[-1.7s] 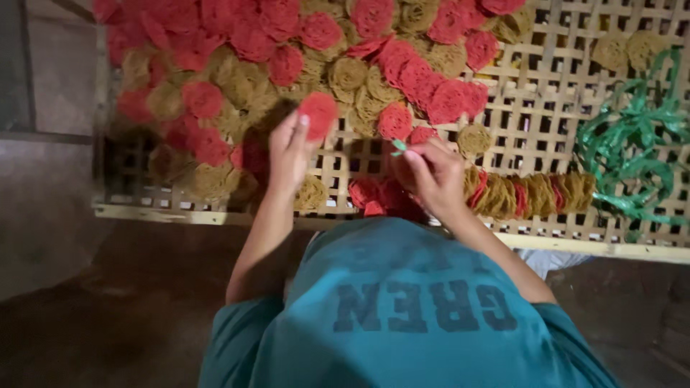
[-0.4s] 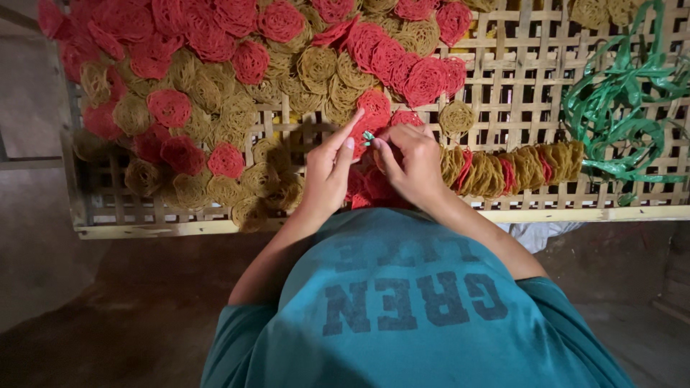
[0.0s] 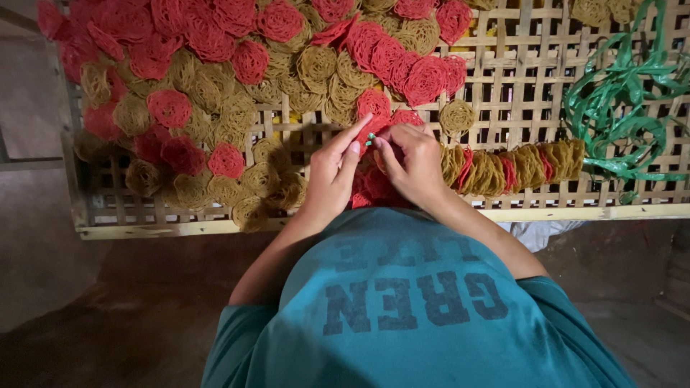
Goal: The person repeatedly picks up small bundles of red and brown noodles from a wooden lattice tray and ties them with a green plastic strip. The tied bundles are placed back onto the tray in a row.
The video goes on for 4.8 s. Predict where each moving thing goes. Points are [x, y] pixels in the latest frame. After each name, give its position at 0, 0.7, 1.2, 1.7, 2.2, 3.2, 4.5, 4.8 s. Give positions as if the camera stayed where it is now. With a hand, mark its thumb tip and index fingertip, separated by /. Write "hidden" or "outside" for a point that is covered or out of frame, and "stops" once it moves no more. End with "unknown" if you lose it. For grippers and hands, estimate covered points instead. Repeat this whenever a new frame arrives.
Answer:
string of brown and red noodle discs on a green strip: [502, 170] [501, 170] [502, 170] [498, 172] [500, 171] [451, 166] [425, 155] [418, 81]
red noodle disc: [362, 138] [377, 151] [380, 149] [379, 153] [377, 149] [363, 148] [380, 104] [279, 64]
left hand: [360, 142]/[368, 113] [368, 142]/[367, 135] [368, 147]/[371, 135] [369, 150]/[372, 143] [368, 138]/[369, 135] [353, 138]/[363, 134] [379, 62]/[398, 74] [235, 15]/[257, 21]
right hand: [378, 141]/[385, 145] [386, 141]/[389, 139] [387, 142]/[391, 141] [387, 150]/[393, 145] [388, 151]/[387, 139] [596, 152]/[587, 155] [498, 86]/[498, 95] [655, 68]/[637, 75]

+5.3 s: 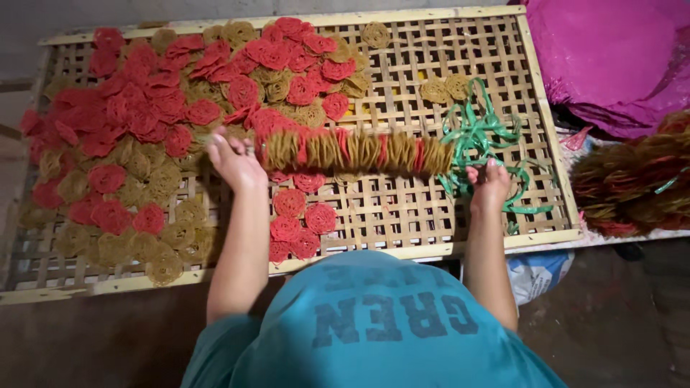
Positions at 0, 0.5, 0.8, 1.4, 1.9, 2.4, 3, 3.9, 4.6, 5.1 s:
string of brown and red noodle discs on a green strip: [354, 152] [390, 148] [394, 185] [380, 196] [383, 195] [357, 191] [365, 193] [380, 189] [394, 182] [401, 184]
red noodle disc: [260, 149] [331, 139] hidden hidden hidden [344, 177] [310, 178] [294, 196] [274, 193] [258, 190]
left hand: [213, 130]/[224, 127] [330, 116]/[344, 123] [405, 152]/[410, 157] [388, 159]/[394, 161] [382, 177]/[394, 170] [373, 151]/[380, 146] [308, 159]/[303, 128] [285, 192]/[283, 181] [281, 196]/[274, 180] [253, 198]/[242, 183]
right hand: [494, 155]/[487, 158] [493, 118]/[486, 127] [412, 132]/[421, 129] [402, 158]/[402, 139] [397, 152]/[398, 153] [383, 174]/[386, 163] [439, 142]/[436, 143] [501, 164]/[510, 159] [294, 192]/[289, 183] [295, 199]/[293, 196]

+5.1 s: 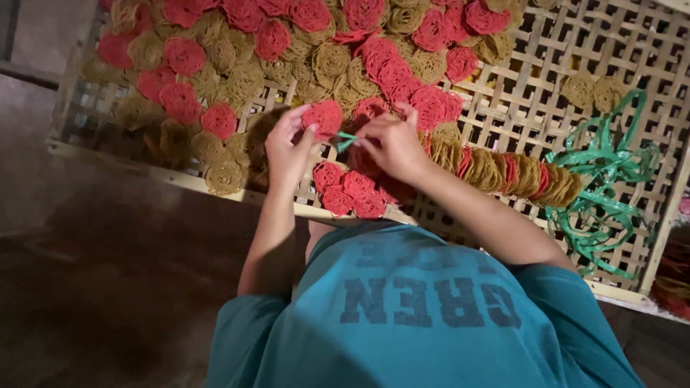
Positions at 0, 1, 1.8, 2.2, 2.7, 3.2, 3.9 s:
red noodle disc: [321, 119] [337, 124] [312, 114] [312, 114] [312, 114] hidden hidden
red noodle disc: hidden hidden hidden hidden [345, 5] [346, 101] [353, 105]
left hand: [315, 125]/[308, 105] [333, 132]/[327, 109] [344, 140]/[342, 138] [343, 45]/[344, 33] outside [332, 97]/[327, 95] [347, 113]/[339, 108]
right hand: [361, 144]/[360, 140] [354, 134]/[359, 132] [354, 143]/[352, 135] [365, 124]/[368, 119] [376, 110]/[377, 107] [364, 116]/[367, 111] [361, 119]/[364, 116]

